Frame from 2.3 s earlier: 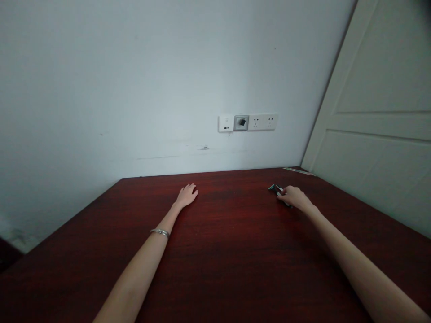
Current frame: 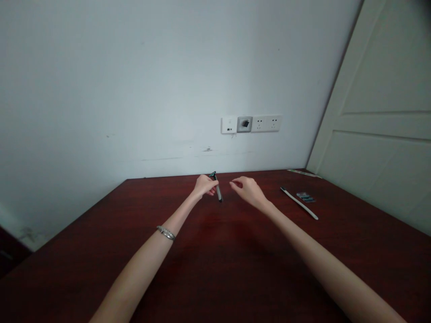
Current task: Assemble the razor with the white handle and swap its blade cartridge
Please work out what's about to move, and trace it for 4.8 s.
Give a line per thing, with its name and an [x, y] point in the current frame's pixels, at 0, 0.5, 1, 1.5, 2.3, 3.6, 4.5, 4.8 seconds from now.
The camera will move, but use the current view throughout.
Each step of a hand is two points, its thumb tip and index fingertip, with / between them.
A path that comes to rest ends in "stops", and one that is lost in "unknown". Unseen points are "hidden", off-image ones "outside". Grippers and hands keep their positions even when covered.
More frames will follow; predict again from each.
white and black razor handle: [218, 189] [195, 199] [203, 204] [205, 207] stops
green and black blade cartridge: [211, 174] [195, 186] [205, 192] [206, 195] [205, 195] [202, 197] stops
white toothbrush: [300, 204] [300, 204] [299, 204] [294, 204] [222, 212] stops
clear pack of spare cartridges: [305, 196] [305, 196] [305, 196] [305, 196] [305, 196] hidden [281, 191] [246, 192]
left hand: [218, 183]/[216, 188] [197, 197]/[195, 198] [204, 204]/[202, 205] [206, 206]/[204, 207] [205, 206]/[203, 209] [208, 176]/[207, 183] [185, 178]/[183, 179] [187, 178]/[185, 178]
right hand: [233, 183]/[233, 185] [295, 199]/[300, 200] [293, 203]/[303, 204] [290, 204]/[298, 209] [220, 215]/[224, 219] [300, 194]/[310, 188] [279, 193]/[285, 185] [245, 195]/[248, 185]

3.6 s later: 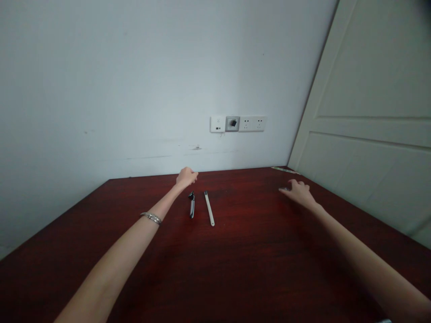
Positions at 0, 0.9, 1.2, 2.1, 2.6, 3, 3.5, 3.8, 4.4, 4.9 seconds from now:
white and black razor handle: [193, 207] [193, 207] [193, 207] [193, 207] [193, 207] [192, 206] [193, 206] [194, 205] [206, 182] [213, 186]
green and black blade cartridge: [191, 196] [191, 196] [191, 196] [191, 196] [191, 196] [191, 195] [191, 194] [193, 194] [207, 165] [212, 168]
clear pack of spare cartridges: hidden [265, 186] [233, 189] [220, 198] stops
left hand: [196, 174]/[196, 181] [172, 176]/[170, 177] [174, 176]/[173, 177] [178, 178]/[179, 180] [189, 185]/[185, 187] [192, 201]/[188, 199] [195, 203]/[192, 199] [195, 204]/[193, 199] [208, 175]/[204, 178] [215, 177]/[211, 180]
right hand: [281, 189]/[289, 183] [263, 189]/[268, 181] [231, 191]/[235, 182] [216, 200]/[221, 188] [226, 186]/[228, 182] [235, 187]/[235, 186] [235, 190]/[234, 188] [235, 189]/[233, 188] [219, 177]/[216, 181] [219, 172]/[209, 181]

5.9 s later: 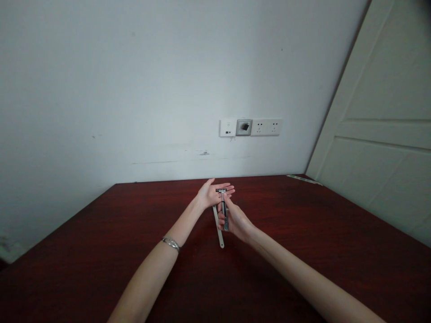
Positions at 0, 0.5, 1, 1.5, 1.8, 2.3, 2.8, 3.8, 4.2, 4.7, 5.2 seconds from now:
white and black razor handle: [224, 210] [222, 214] [222, 216] [223, 216] [224, 216] [224, 216] [226, 209] [233, 201] [235, 202] [231, 200] [228, 199]
green and black blade cartridge: [221, 190] [218, 195] [216, 197] [217, 196] [217, 196] [215, 200] [211, 197] [197, 206] [197, 212] stops
left hand: [216, 179]/[229, 184] [216, 180]/[231, 186] [216, 181]/[230, 186] [217, 182]/[231, 186] [217, 182]/[231, 186] [218, 183]/[232, 186] [215, 183]/[225, 183] [199, 191]/[205, 195] [200, 190]/[205, 196] [197, 181]/[200, 185] [219, 211]/[220, 215]
right hand: [224, 193]/[220, 209] [220, 198]/[218, 214] [218, 198]/[219, 216] [219, 198]/[220, 216] [219, 198]/[222, 216] [219, 197]/[223, 216] [223, 190]/[222, 206] [230, 188]/[228, 197] [230, 188]/[230, 197] [225, 190]/[225, 194] [227, 189]/[224, 191]

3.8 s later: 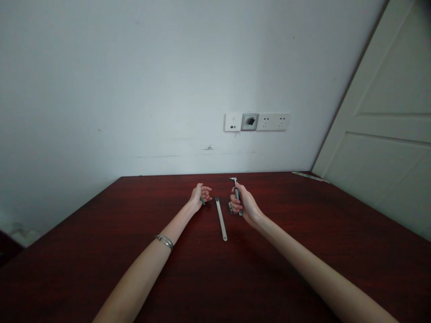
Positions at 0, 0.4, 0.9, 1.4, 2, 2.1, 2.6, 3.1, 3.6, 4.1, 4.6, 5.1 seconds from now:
white and black razor handle: [238, 196] [240, 197] [236, 194] [233, 194] [232, 195] [232, 195] [220, 185] [219, 185] [219, 183] [216, 180] [217, 181] [218, 184]
white toothbrush: [221, 219] [221, 219] [221, 219] [221, 219] [221, 219] [221, 219] [221, 219] [219, 220] [225, 215] [245, 174] [247, 169] [245, 170]
left hand: [203, 185]/[210, 189] [204, 184]/[210, 190] [202, 175]/[205, 179] [224, 205]/[225, 209] [238, 203]/[238, 207] [237, 203]/[237, 207] [224, 194]/[225, 197] [225, 193]/[226, 197] [225, 191]/[226, 194] [222, 185]/[222, 189] [219, 188]/[218, 193] [220, 190]/[221, 193]
right hand: [235, 183]/[234, 192] [235, 183]/[235, 191] [231, 184]/[230, 189] [233, 183]/[229, 185] [231, 185]/[228, 188] [231, 184]/[228, 187] [228, 209]/[234, 214] [216, 219]/[224, 220] [223, 212]/[228, 217] [247, 177]/[246, 178] [253, 174]/[247, 169] [252, 175]/[245, 171]

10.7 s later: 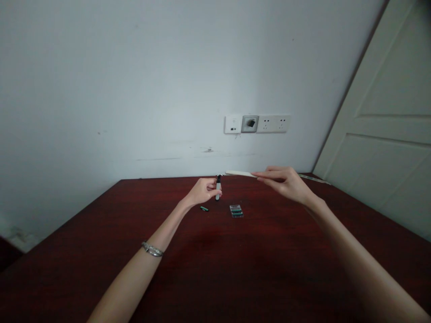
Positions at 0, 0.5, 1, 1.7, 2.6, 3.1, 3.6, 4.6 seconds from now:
white toothbrush: [252, 174] [251, 175] [249, 174] [245, 179] [258, 168] [250, 181] stops

